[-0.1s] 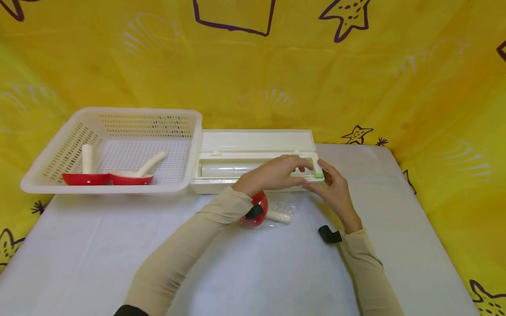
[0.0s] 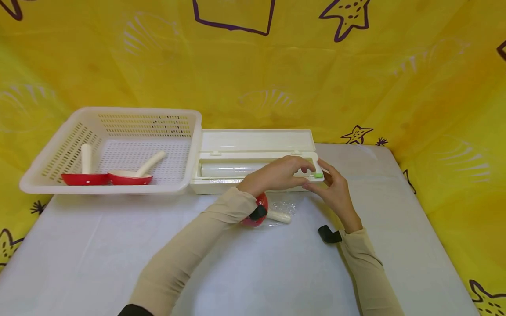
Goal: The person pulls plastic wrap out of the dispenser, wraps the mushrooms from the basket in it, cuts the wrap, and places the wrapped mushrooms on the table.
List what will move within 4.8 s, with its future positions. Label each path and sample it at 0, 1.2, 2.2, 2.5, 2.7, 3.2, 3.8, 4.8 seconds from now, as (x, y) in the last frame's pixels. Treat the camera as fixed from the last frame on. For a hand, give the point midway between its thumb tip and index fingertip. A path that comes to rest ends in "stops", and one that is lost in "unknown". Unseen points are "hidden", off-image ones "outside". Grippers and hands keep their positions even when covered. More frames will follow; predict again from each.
green sliding cutter: (319, 175) hidden hidden hidden (287, 176) hidden hidden hidden
left hand: (310, 178) (307, 177) (288, 176) (289, 178) (285, 179) (282, 176) (263, 178) (238, 180)

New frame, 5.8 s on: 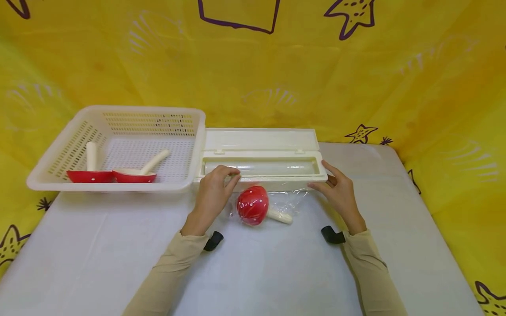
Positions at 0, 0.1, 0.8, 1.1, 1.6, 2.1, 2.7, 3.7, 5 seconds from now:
clear plastic wrap sheet: (273, 203) (273, 203) (273, 203) (273, 203) (274, 199) (274, 199) (275, 200) (272, 207) (261, 213)
left hand: (236, 176) (236, 176) (205, 178) (206, 177) (222, 182) (220, 185) (241, 191) (246, 196) (246, 211)
right hand: (315, 173) (314, 173) (315, 173) (315, 172) (305, 185) (306, 182) (304, 193) (304, 197) (263, 215)

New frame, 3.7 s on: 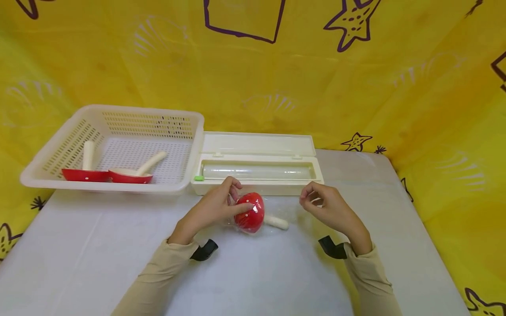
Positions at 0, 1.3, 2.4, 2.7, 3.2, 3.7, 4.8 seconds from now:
red-capped toy mushroom: (255, 215) (251, 217) (254, 214) (252, 221) (255, 222) (257, 216) (301, 213)
clear plastic wrap sheet: (269, 211) (261, 217) (259, 218) (258, 225) (261, 224) (262, 220) (302, 214)
left hand: (243, 199) (241, 214) (245, 213) (242, 228) (240, 224) (250, 219) (246, 204)
right hand: (299, 203) (258, 219) (259, 224) (261, 230) (270, 227) (274, 223) (313, 214)

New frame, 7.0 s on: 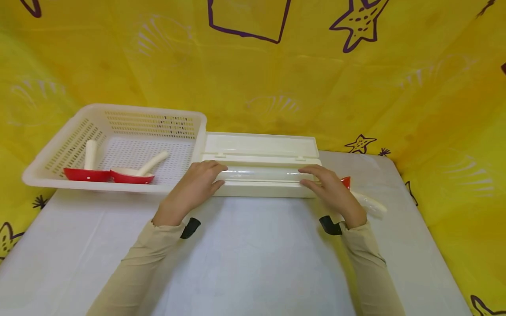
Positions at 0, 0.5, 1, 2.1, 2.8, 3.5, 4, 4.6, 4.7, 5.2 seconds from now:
clear plastic wrap sheet: hidden (261, 177) (262, 174) (264, 167) (264, 161) (266, 152) (266, 147) (268, 140) stops
left hand: (221, 177) (216, 181) (219, 176) (217, 168) (217, 156) (215, 144) (214, 133) (214, 124) (214, 123) (214, 120)
right hand: (298, 177) (298, 181) (301, 176) (304, 170) (307, 160) (311, 149) (316, 140) (319, 131) (319, 130) (321, 127)

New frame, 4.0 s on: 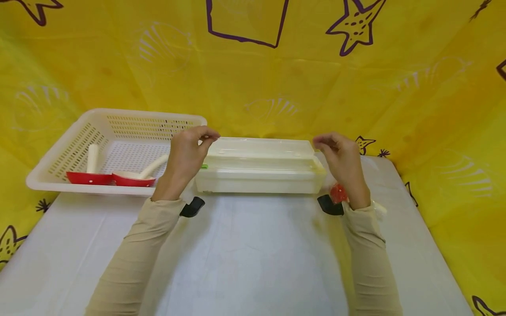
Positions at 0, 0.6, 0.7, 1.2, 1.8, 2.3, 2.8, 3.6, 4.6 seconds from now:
clear plastic wrap sheet: (265, 149) (267, 142) (267, 142) (268, 140) (268, 138) (269, 136) (270, 132) (272, 139) (272, 190)
left hand: (213, 136) (213, 128) (213, 127) (213, 123) (212, 119) (211, 114) (209, 106) (203, 109) (197, 203)
right hand: (314, 142) (317, 133) (317, 132) (319, 129) (322, 126) (324, 121) (333, 114) (348, 121) (354, 190)

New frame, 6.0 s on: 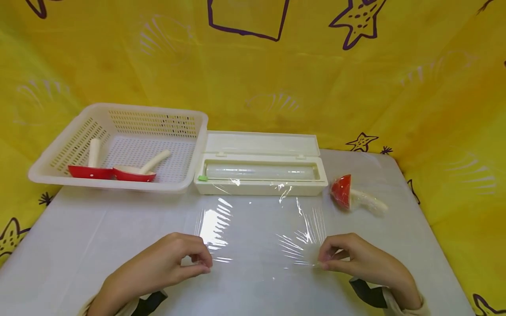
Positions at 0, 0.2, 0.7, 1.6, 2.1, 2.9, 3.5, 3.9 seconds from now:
left hand: (207, 275) (207, 275) (206, 267) (203, 260) (169, 209) (143, 175) (140, 175) (137, 175)
right hand: (321, 269) (317, 269) (308, 270) (306, 273) (306, 268) (307, 264) stops

